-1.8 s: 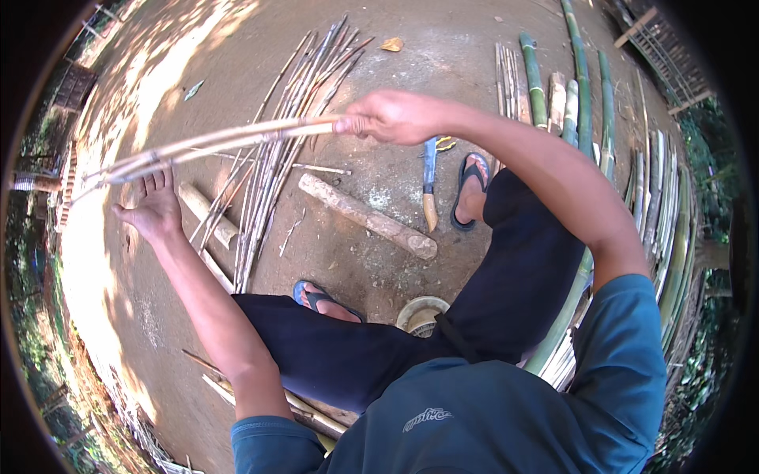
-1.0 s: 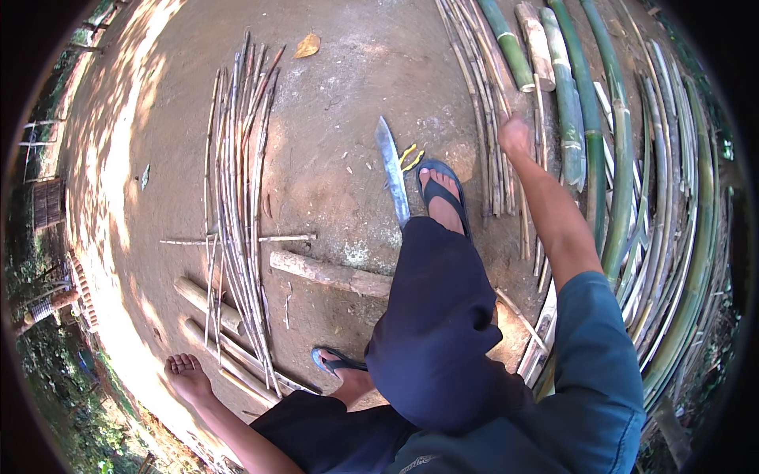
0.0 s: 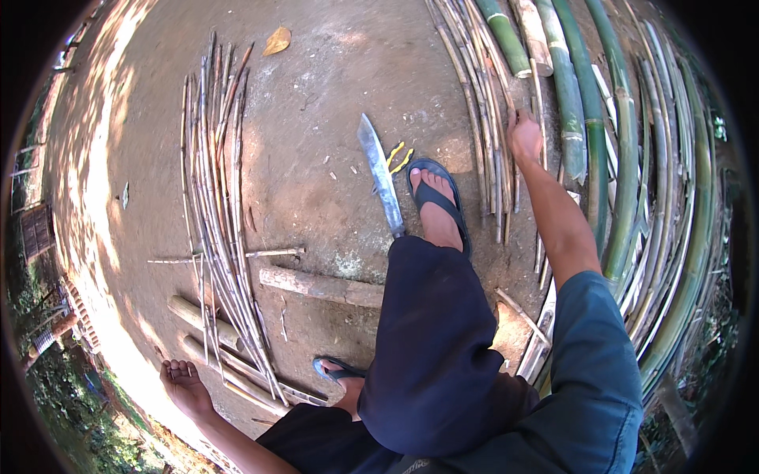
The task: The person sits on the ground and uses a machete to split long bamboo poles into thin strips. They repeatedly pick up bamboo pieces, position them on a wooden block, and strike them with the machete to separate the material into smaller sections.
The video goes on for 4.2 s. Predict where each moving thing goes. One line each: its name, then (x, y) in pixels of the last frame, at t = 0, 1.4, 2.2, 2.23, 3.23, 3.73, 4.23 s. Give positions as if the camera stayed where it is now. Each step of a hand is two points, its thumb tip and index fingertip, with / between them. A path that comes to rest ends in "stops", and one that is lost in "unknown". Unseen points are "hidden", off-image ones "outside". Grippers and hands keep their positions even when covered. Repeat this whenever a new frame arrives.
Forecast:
long pale bamboo stick: hidden hidden hidden hidden (139, 268) (201, 437) (220, 419)
left hand: (162, 366)/(167, 360) (168, 356)/(174, 352) (273, 338)/(267, 338) (272, 335)/(263, 334) (216, 352)/(226, 357) (156, 470)/(178, 470) (172, 447)/(192, 447)
right hand: (513, 110)/(518, 113) (507, 204)/(514, 194) (563, 187)/(572, 181) (568, 189)/(578, 184) (567, 185)/(565, 177) (492, 225)/(499, 224) (471, 215)/(485, 210)

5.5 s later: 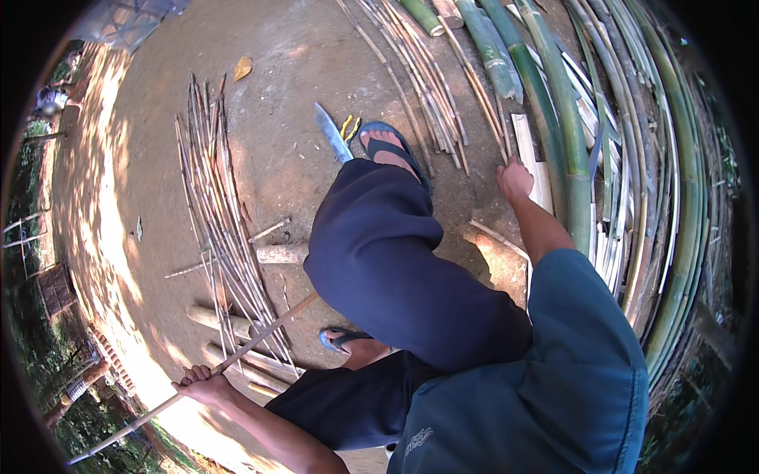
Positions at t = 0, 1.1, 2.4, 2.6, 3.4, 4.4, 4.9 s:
long pale bamboo stick: (213, 373) (175, 375) (197, 370) (220, 340) (254, 258) (209, 361) (197, 379)
brownish bamboo stick: (396, 83) (349, 42) (124, 322) (142, 215) (125, 187) (193, 437) (190, 435)
left hand: (174, 384)/(191, 388) (171, 377)/(184, 367) (186, 401)/(184, 389) (201, 425)/(196, 414) (205, 404)/(204, 400) (199, 393)/(183, 362) (191, 405)/(177, 379)
right hand: (501, 167)/(511, 166) (432, 120)/(442, 128) (276, 165)/(303, 144) (317, 86)/(347, 71) (308, 92)/(335, 70) (297, 246)/(275, 210) (287, 228)/(272, 213)

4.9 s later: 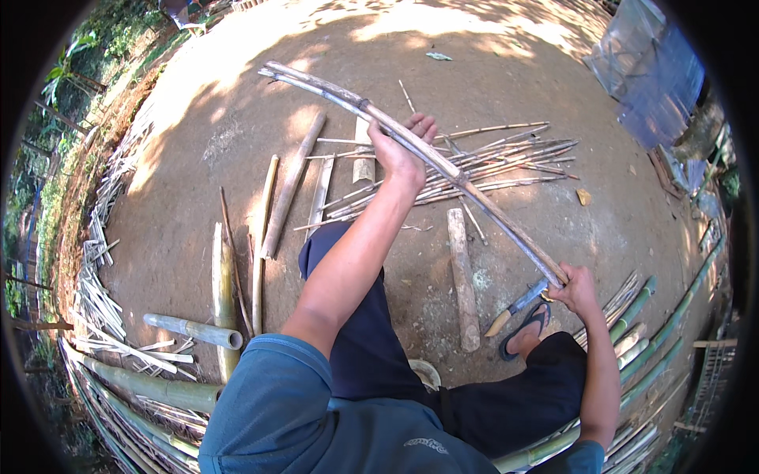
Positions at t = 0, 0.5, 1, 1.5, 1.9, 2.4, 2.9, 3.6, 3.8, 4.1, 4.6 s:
long pale bamboo stick: (409, 146) (409, 156) (437, 162) (448, 158) (454, 177) (468, 184) (536, 236) (539, 234) (526, 226) (470, 202) (463, 199)
brownish bamboo stick: (415, 141) (421, 154) (443, 155) (458, 152) (459, 169) (470, 174) (515, 211) (508, 208) (489, 202) (451, 181) (448, 181)
left hand: (371, 121)/(405, 114) (289, 103)/(308, 89) (305, 107)/(330, 93) (310, 104)/(337, 84) (288, 108)/(308, 89) (305, 101)/(315, 96) (270, 109)/(272, 120) (253, 133)/(253, 142) (238, 147)/(242, 150) (256, 143)/(261, 138) (258, 136)/(257, 143)
right hand: (551, 289)/(563, 281) (574, 299)/(582, 292) (583, 296)/(585, 276) (591, 289)/(589, 274) (596, 295)/(594, 284) (591, 299)/(587, 286) (584, 278)/(594, 265) (588, 258)/(595, 255) (586, 250)/(590, 247) (592, 256)/(597, 258) (592, 257)/(597, 260)

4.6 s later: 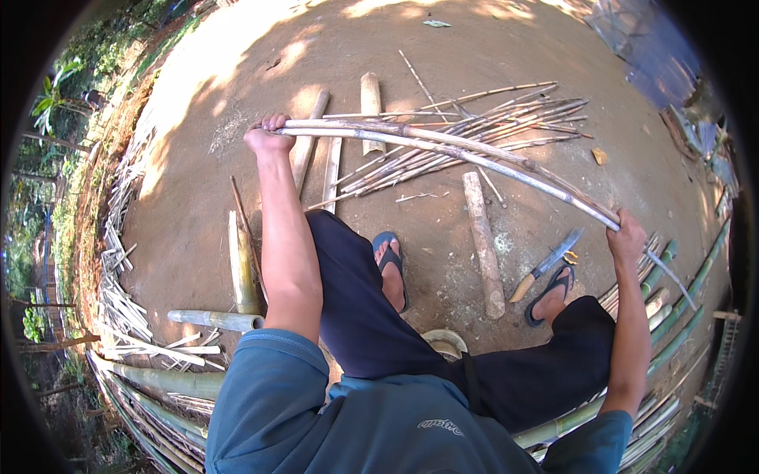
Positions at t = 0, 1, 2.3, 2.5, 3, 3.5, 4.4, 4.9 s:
long pale bamboo stick: (474, 158) (507, 212) (472, 224) (463, 229) (451, 236) stops
brownish bamboo stick: (457, 141) (466, 202) (425, 222) (421, 221) (408, 221) (405, 219) (418, 228) (428, 223)
machete with wooden handle: (548, 263) (548, 263) (550, 278) (537, 267) (493, 253) (543, 225) (494, 244) (494, 234)
left hand: (260, 120)/(259, 127) (427, 165)/(427, 143) (441, 230)/(435, 227) (438, 232)/(433, 229) (435, 234)/(432, 234) (436, 234)/(433, 234) (441, 252)/(432, 248) (443, 240)/(439, 230)
right hand: (613, 213)/(618, 217) (501, 207)/(498, 211) (530, 286)/(531, 295) (511, 286)/(509, 292) (476, 281)/(477, 289) (508, 254)/(507, 257) (479, 275)/(481, 284) (482, 261)/(483, 272)

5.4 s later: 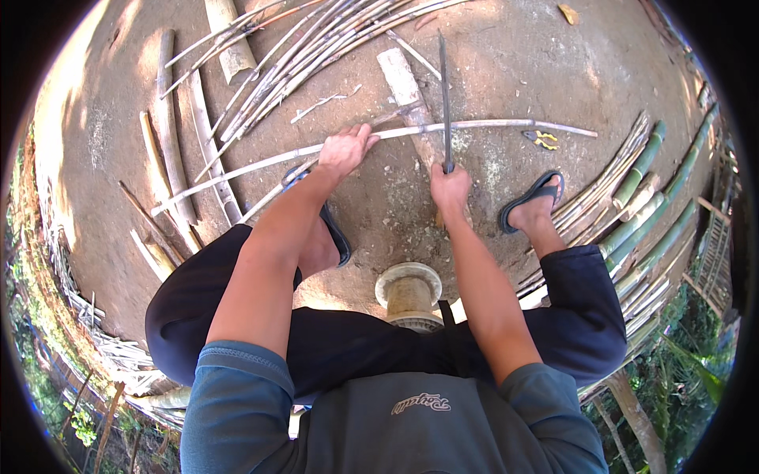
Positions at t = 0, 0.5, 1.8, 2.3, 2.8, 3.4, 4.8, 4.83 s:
long pale bamboo stick: (374, 136) (378, 149) (338, 107) (463, 54) outside hidden (536, 197) (537, 199)
short greyish bamboo piece: hidden hidden hidden hidden (689, 201) hidden (529, 255) (533, 255)
machete with wooden handle: (447, 124) (447, 148) (535, 197) stops
left hand: (378, 140)/(364, 137) (384, 156)/(372, 150) (322, 121)/(304, 119) (377, 54)/(344, 46) (519, 27)/outside (662, 261)/(675, 301) (432, 314)/(446, 319) (432, 302)/(452, 311)
right hand: (436, 166)/(441, 175) (442, 197)/(448, 207) (485, 162)/(514, 168) (572, 102)/(585, 104) (651, 143)/(653, 157) unknown

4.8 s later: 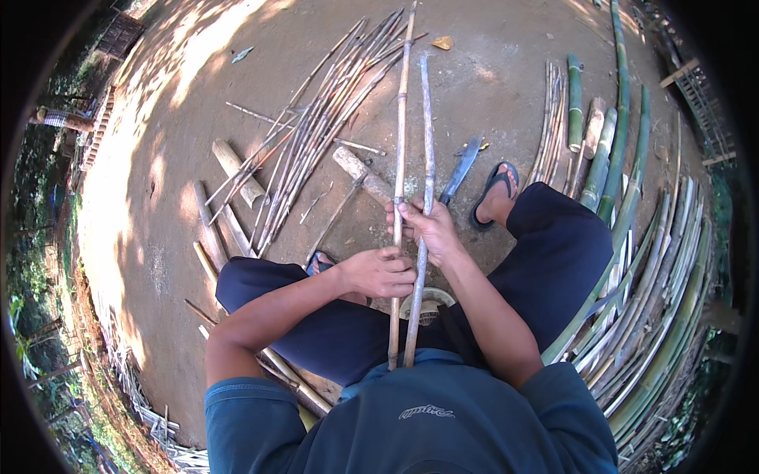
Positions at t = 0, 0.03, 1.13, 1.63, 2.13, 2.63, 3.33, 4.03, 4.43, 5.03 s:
long pale bamboo stick: (401, 166) (404, 167) (402, 121) (284, 105) (313, 134) (309, 166) (300, 134) (273, 179) (261, 166) (251, 204)
brownish bamboo stick: (333, 220) (333, 220) (275, 134) (297, 156) (331, 147) (307, 175) (298, 144) (270, 187) (258, 176) (253, 208)
short greyish bamboo piece: (428, 201) (431, 200) (460, 96) (353, 65) (354, 83) (443, 173) (514, 104) (384, 210) stops
left hand: (398, 283)/(404, 278) (395, 275)/(406, 271) (277, 142)/(275, 148) (216, 93)/(233, 93) (247, 98)/(264, 87) (190, 129)/(203, 117) (183, 143)/(190, 142) (164, 170)/(172, 169) (188, 155)/(199, 148) (137, 206)/(140, 187)
right hand: (403, 206)/(415, 206) (406, 200)/(418, 201) (409, 141)/(434, 152) (352, 166)/(365, 166) (370, 181)/(378, 185) (421, 232)/(441, 209) (500, 116)/(509, 126) (444, 159)/(413, 175) (442, 225)/(436, 214) (485, 227)/(483, 210)

